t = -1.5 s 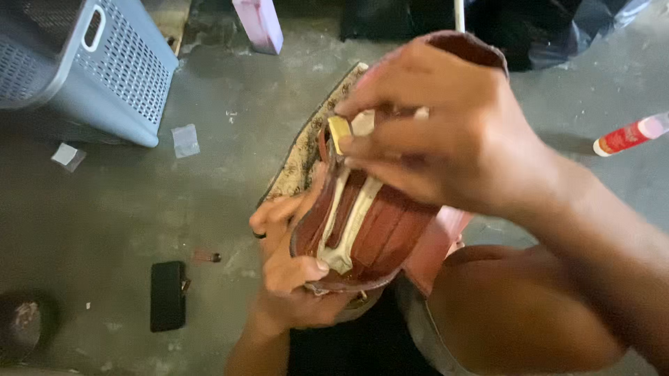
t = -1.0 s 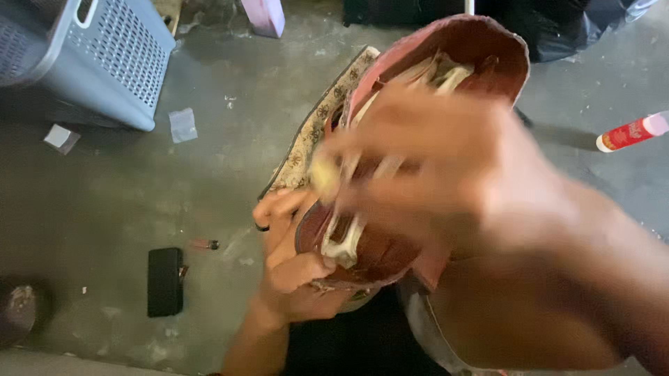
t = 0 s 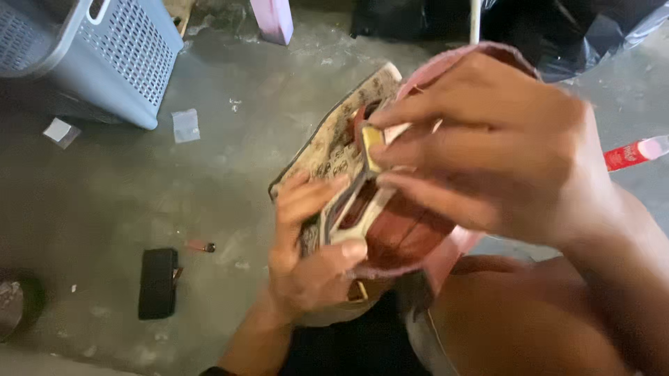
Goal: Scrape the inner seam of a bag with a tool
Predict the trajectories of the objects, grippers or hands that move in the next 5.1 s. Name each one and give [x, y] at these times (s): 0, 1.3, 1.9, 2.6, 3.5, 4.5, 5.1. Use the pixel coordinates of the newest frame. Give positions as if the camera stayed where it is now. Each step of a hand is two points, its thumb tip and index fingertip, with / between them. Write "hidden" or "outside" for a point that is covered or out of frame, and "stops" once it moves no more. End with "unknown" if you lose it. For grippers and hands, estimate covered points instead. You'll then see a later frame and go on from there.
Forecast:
beige patterned handbag with reddish-brown lining: [392, 172] [402, 180] [401, 164] [407, 172] [397, 174] [396, 167] [401, 173]
small yellow-backed razor blade: [371, 148] [363, 141] [350, 186] [362, 167] [397, 90] [342, 174] [356, 139]
left hand: [359, 251]/[360, 246] [385, 290]/[396, 278] [372, 297]/[377, 281] [384, 288]/[379, 277] [380, 263]/[370, 273] [359, 257]/[354, 259] [378, 271]/[365, 267]
right hand: [382, 175]/[387, 162] [371, 165]/[375, 162] [382, 216]/[367, 207] [381, 194]/[388, 193] [397, 109]/[417, 105] [352, 190]/[366, 199] [363, 155]/[376, 163]

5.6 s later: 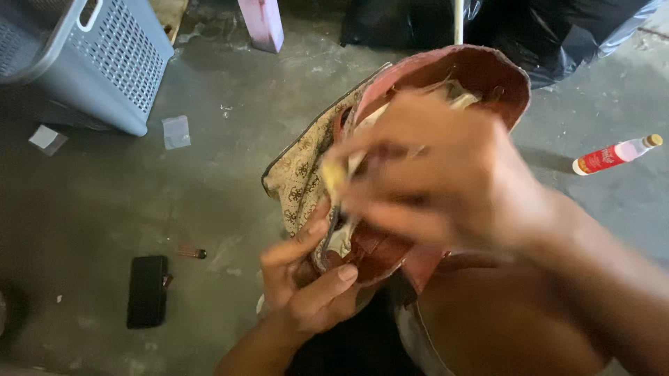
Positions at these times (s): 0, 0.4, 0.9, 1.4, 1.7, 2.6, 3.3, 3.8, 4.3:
beige patterned handbag with reddish-brown lining: [385, 172] [378, 176] [384, 168] [341, 170] [387, 170] [380, 175] [386, 171] [382, 174] [388, 177]
small yellow-backed razor blade: [332, 175] [337, 153] [397, 69] [377, 118] [365, 149] [354, 185] [342, 181] [349, 171] [356, 162]
left hand: [360, 267]/[346, 267] [354, 268]/[342, 265] [359, 265]/[352, 263] [309, 292]/[298, 285] [358, 265]/[352, 264] [354, 273]/[353, 266] [367, 274]/[355, 261] [353, 261]/[324, 196] [352, 266]/[343, 264]
right hand: [347, 202]/[354, 196] [352, 171]/[351, 173] [398, 87]/[407, 80] [315, 222]/[298, 211] [367, 157]/[373, 139] [368, 197]/[340, 150] [359, 196]/[365, 191] [351, 164]/[347, 145] [360, 154]/[340, 139]

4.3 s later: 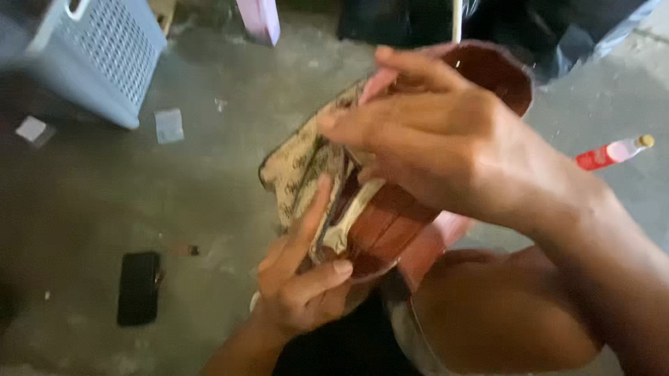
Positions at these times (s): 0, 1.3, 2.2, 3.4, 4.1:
small yellow-backed razor blade: [353, 157] [357, 137] [376, 79] [343, 131] [345, 143]
left hand: [348, 263]/[339, 261] [348, 272]/[348, 259] [346, 271]/[344, 253] [352, 270]/[344, 255] [360, 269]/[345, 242]
right hand: [357, 148]/[337, 133] [348, 162]/[378, 152] [408, 51]/[412, 101] [375, 150]/[386, 161] [357, 169]/[396, 188]

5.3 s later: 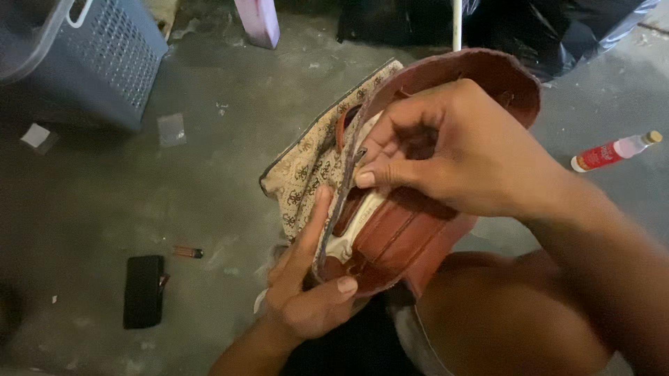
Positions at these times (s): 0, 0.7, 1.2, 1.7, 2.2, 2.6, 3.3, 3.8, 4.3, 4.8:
small yellow-backed razor blade: [359, 159] [347, 175] [351, 185] [359, 164] [350, 170] [338, 174] [349, 150] [350, 136] [355, 121] [349, 136]
left hand: [367, 283]/[354, 270] [347, 271]/[341, 234] [348, 272]/[349, 276] [363, 281]/[350, 269] [350, 273]/[348, 269] [353, 277]/[347, 274] [351, 274]/[354, 276] [344, 263]/[346, 274] [371, 279]/[349, 271] [369, 278]/[355, 268]
right hand: [358, 182]/[370, 174] [355, 187]/[341, 129] [363, 196]/[326, 138] [349, 161]/[341, 123] [343, 163]/[353, 161] [347, 190]/[342, 184] [368, 160]/[367, 185] [352, 158]/[360, 148] [358, 150]/[362, 132] [368, 144]/[361, 137]

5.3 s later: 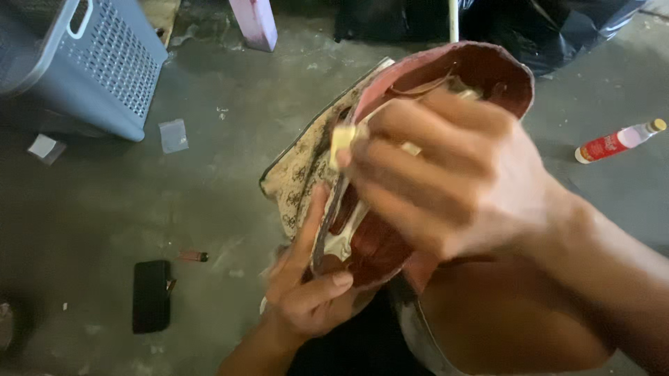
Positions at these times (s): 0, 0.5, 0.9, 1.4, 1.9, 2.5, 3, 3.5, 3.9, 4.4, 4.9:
beige patterned handbag with reddish-brown lining: [385, 173] [381, 173] [383, 172] [377, 178] [377, 173] [371, 172] [371, 170] [372, 173] [377, 170] [361, 163] [359, 157]
small yellow-backed razor blade: [342, 145] [344, 155] [338, 151] [340, 135] [335, 139] [318, 156] [317, 155] [324, 142] [320, 162] [385, 71] [421, 134]
left hand: [371, 275]/[347, 268] [372, 279]/[345, 265] [369, 271]/[338, 258] [332, 253]/[338, 245] [351, 261]/[342, 242] [357, 259]/[341, 237] [367, 257]/[344, 237] [355, 252]/[341, 237] [367, 262]/[344, 243] [350, 253]/[352, 247] [353, 259]/[348, 273]
right hand: [384, 294]/[358, 166] [409, 295]/[360, 180] [344, 162]/[379, 178] [351, 139]/[365, 154] [339, 145]/[363, 169] [317, 173]/[350, 191] [319, 185]/[341, 180] [323, 154]/[345, 157] [333, 193]/[344, 189] [385, 55]/[401, 80] [414, 127]/[432, 147]

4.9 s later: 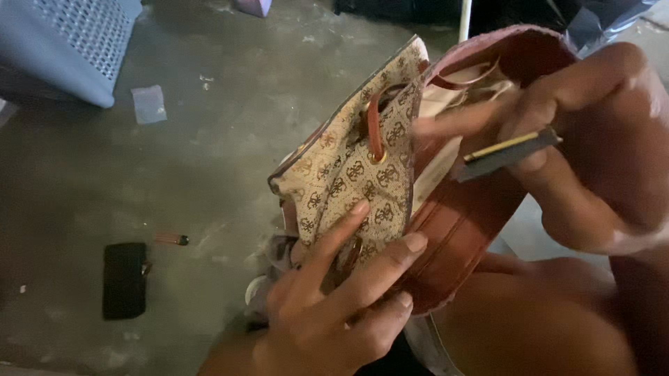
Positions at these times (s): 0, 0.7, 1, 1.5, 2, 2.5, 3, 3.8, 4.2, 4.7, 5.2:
beige patterned handbag with reddish-brown lining: [413, 167] [419, 166] [419, 169] [419, 169] [422, 162] [446, 182] stops
small yellow-backed razor blade: [506, 153] [481, 184] [464, 225] [456, 174] [429, 189] [450, 194] [433, 172] [425, 176] [421, 173] [426, 165] [430, 163]
left hand: [403, 289]/[396, 304] [413, 322]/[398, 307] [424, 300]/[402, 299] [425, 294]/[398, 297] [397, 315]/[398, 308] [402, 290]/[403, 288] [400, 289]/[415, 290] [396, 287]/[399, 294] [392, 285]/[397, 291] [393, 284]/[398, 290] [396, 292]/[398, 287]
right hand: [507, 145]/[512, 166] [501, 180]/[490, 154] [462, 222]/[476, 198] [480, 216]/[481, 189] [448, 228]/[442, 210] [470, 193]/[458, 167] [441, 147]/[422, 141] [426, 160]/[448, 158] [416, 165]/[456, 138] [421, 158]/[472, 118] [427, 158]/[480, 108]

